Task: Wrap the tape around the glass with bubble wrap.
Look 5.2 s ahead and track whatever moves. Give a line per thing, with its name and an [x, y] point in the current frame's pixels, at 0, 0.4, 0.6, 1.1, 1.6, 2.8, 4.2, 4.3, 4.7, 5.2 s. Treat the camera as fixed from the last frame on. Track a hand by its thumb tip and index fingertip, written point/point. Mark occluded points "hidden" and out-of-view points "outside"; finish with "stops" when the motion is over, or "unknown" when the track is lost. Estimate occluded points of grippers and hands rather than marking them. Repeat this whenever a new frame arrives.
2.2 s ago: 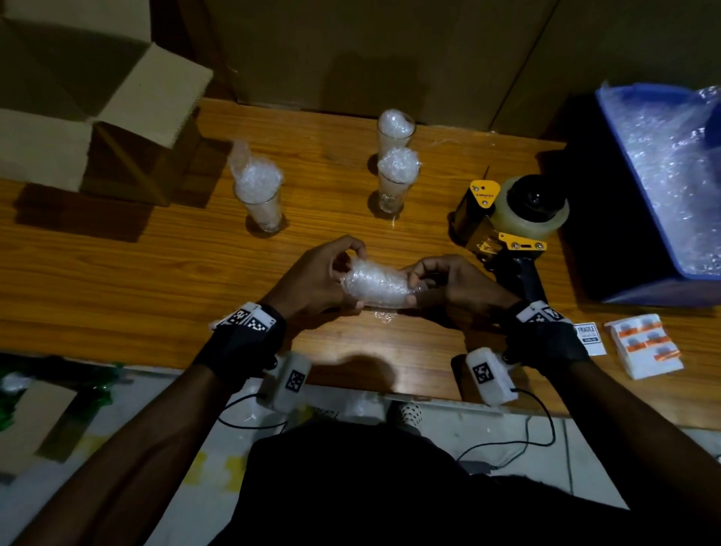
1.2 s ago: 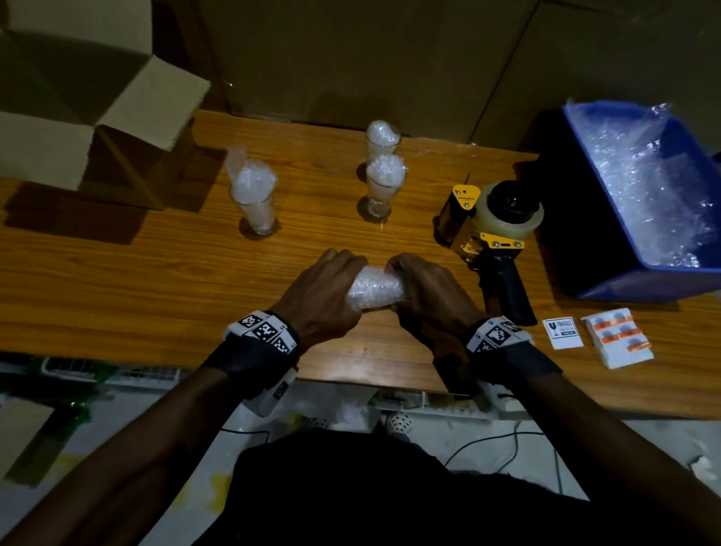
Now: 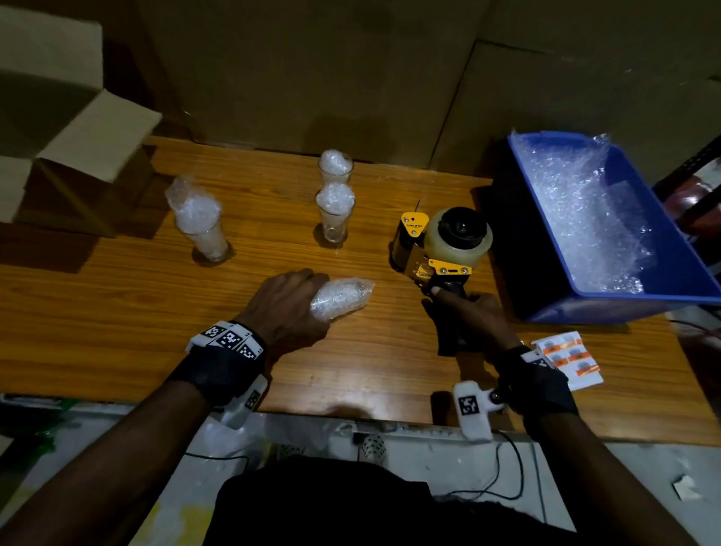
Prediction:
bubble-wrapped glass: [338, 299] [339, 300] [339, 299] [340, 290] [333, 289] [331, 290] [346, 298] [349, 302] [352, 268] [369, 249]
yellow and black tape dispenser: [444, 259] [442, 267] [435, 277] [438, 256] [407, 264] [410, 276] [440, 300] [438, 301] [440, 323] [463, 332]
left hand: [329, 324]/[325, 288] [329, 326]/[325, 283] [327, 323]/[323, 282] [339, 318]/[325, 271] [347, 315]/[319, 260] [344, 313]/[331, 274] [354, 282]/[345, 300] [360, 279]/[353, 299] [342, 252]/[345, 267] [345, 232]/[360, 244]
right hand: [433, 289]/[436, 300] [434, 307]/[438, 313] [442, 324]/[442, 327] [439, 304]/[451, 298] [411, 313]/[426, 304] [415, 325]/[428, 319] [440, 357]/[438, 346] [446, 359]/[446, 356] [455, 370]/[466, 376] [504, 357]/[478, 332]

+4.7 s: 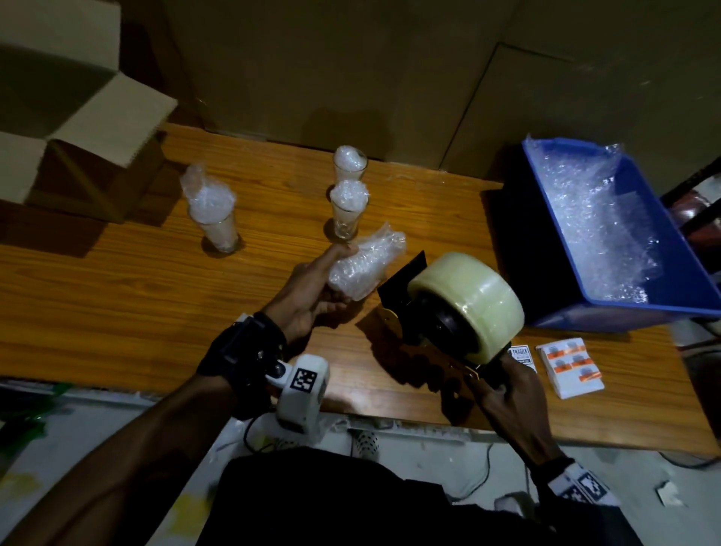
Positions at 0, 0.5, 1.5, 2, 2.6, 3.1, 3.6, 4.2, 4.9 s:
bubble-wrapped glass: [365, 266] [385, 247] [390, 291] [397, 280] [394, 287] [387, 283] [356, 240] [382, 256] [388, 285]
yellow and black tape dispenser: [451, 324] [471, 334] [452, 266] [445, 255] [460, 245] [465, 236] [498, 258] [515, 273] [512, 283]
left hand: [357, 249]/[357, 264] [363, 229]/[374, 241] [393, 269]/[401, 262] [404, 314]/[390, 247] [409, 324]/[384, 258] [408, 309]/[362, 274] [373, 246]/[344, 253] [385, 243]/[389, 244] [410, 241]/[423, 252]
right hand: [465, 371]/[475, 378] [511, 360]/[486, 335] [520, 262]/[518, 261] [486, 281]/[502, 265] [467, 300]/[489, 299] [469, 293]/[490, 289] [478, 318]/[496, 317] [494, 335]/[506, 309] [509, 338]/[521, 313]

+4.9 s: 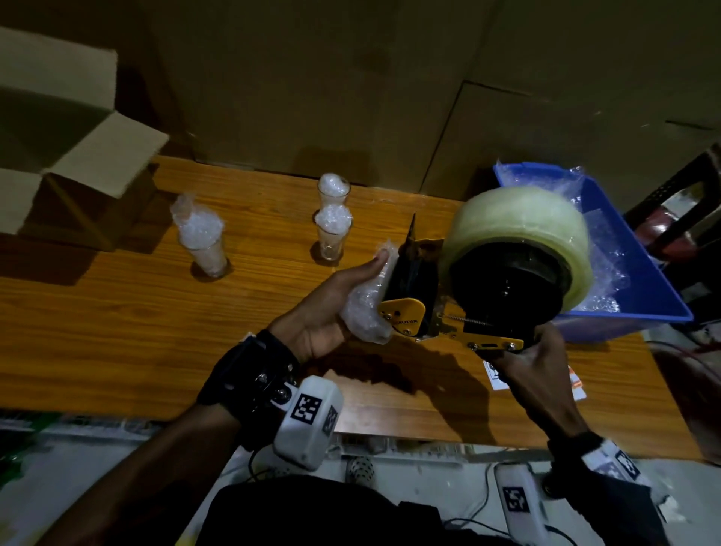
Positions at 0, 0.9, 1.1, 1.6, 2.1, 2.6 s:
bubble-wrapped glass: [370, 302] [337, 279] [342, 277] [348, 291] [325, 300] [298, 286]
yellow and black tape dispenser: [484, 295] [481, 279] [470, 284] [449, 281] [429, 282] [427, 295]
left hand: [388, 259]/[403, 270] [339, 247]/[351, 250] [358, 251]/[364, 250] [369, 270]/[372, 276] [350, 282]/[357, 284] [312, 262]/[328, 271]
right hand: [483, 348]/[495, 324] [478, 322]/[492, 330] [487, 328]/[508, 334] [481, 323]/[487, 294] [495, 320]/[485, 272] [490, 312]/[478, 268]

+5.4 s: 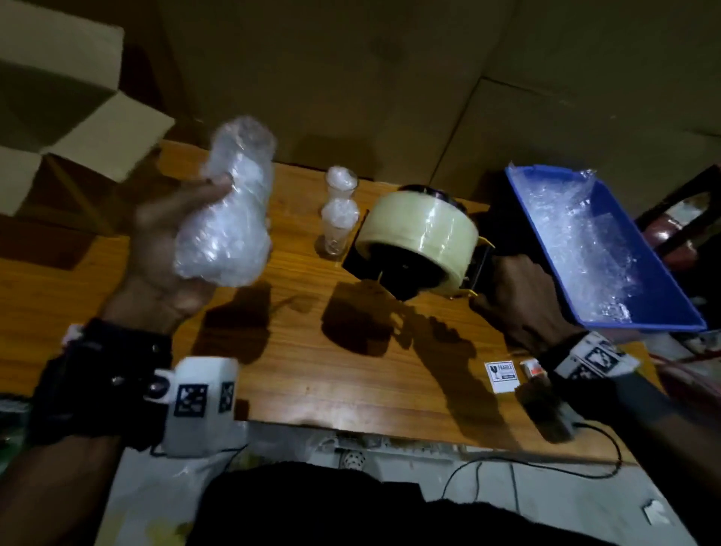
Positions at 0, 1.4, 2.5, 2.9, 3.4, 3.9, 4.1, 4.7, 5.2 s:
bubble-wrapped glass: [229, 214] [324, 278] [314, 272] [319, 283] [316, 288] [323, 308] [327, 308] [353, 286] [292, 245]
yellow and black tape dispenser: [422, 253] [441, 238] stops
left hand: [256, 212]/[276, 213] [330, 260]/[342, 264] [319, 258]/[317, 248] [306, 256]/[327, 260] [306, 279]/[329, 276] [321, 280]/[341, 289] [321, 280]/[345, 296] [345, 275]/[345, 274] [295, 253]/[270, 232]
right hand: [481, 301]/[490, 292] [429, 272]/[433, 282] [406, 257]/[405, 243] [355, 263]/[362, 253] [350, 273]/[353, 266] [353, 286]/[353, 235] [359, 304]/[345, 271] [357, 298]/[351, 285] [279, 276]/[295, 227]

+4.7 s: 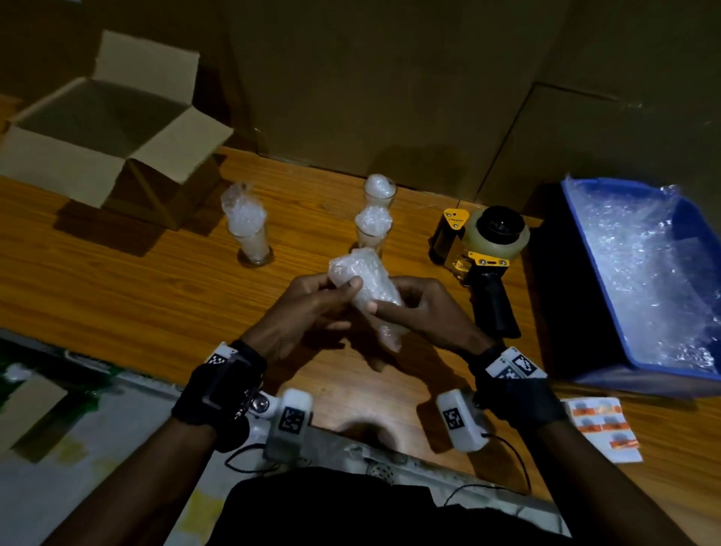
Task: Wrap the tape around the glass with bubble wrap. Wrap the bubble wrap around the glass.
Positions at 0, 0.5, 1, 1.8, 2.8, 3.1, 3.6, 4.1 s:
bubble-wrapped glass: [370, 293] [316, 249] [305, 196] [299, 192] stops
bubble wrap sheet: [648, 274] [648, 274] [648, 274] [648, 274] [648, 274] [648, 274] [614, 279] [662, 270]
left hand: [361, 281]/[366, 281] [314, 255]/[297, 234] [242, 241]/[210, 201] [261, 246]/[228, 189] [443, 266]/[443, 249] [546, 269]/[548, 252] [556, 271]/[552, 257] [565, 250]/[570, 236]
right hand: [373, 306]/[370, 292] [301, 277]/[323, 231] [282, 204]/[317, 181] [278, 207]/[312, 177] [586, 218]/[587, 225] [696, 219]/[703, 224] [593, 255]/[597, 245] [663, 221]/[660, 226]

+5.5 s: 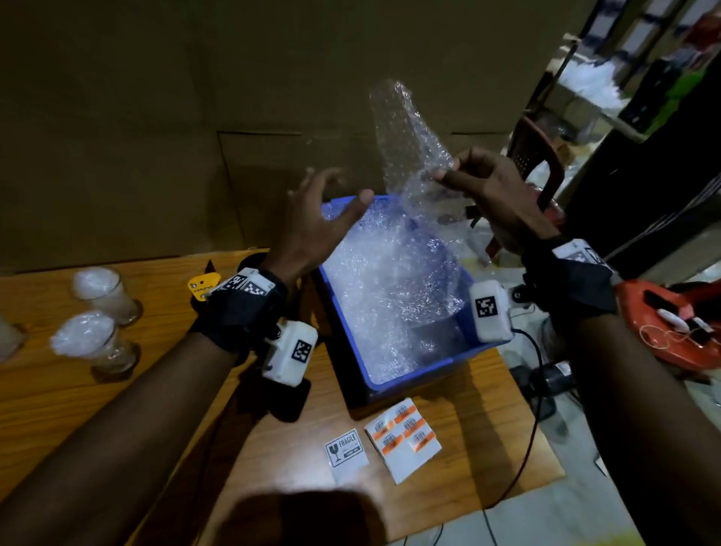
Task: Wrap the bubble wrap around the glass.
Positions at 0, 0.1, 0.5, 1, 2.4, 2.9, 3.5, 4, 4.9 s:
bubble wrap sheet: [419, 203] [412, 188] [364, 202] [179, 326] outside outside outside outside outside
left hand: [370, 193]/[345, 177] [387, 202]/[369, 190] [355, 214]/[339, 190] [94, 302]/[103, 266] outside outside outside outside outside
right hand: [432, 175]/[448, 177] [420, 162]/[436, 170] [379, 170]/[392, 185] [227, 223]/[263, 210] [82, 442]/[47, 452] outside outside outside outside

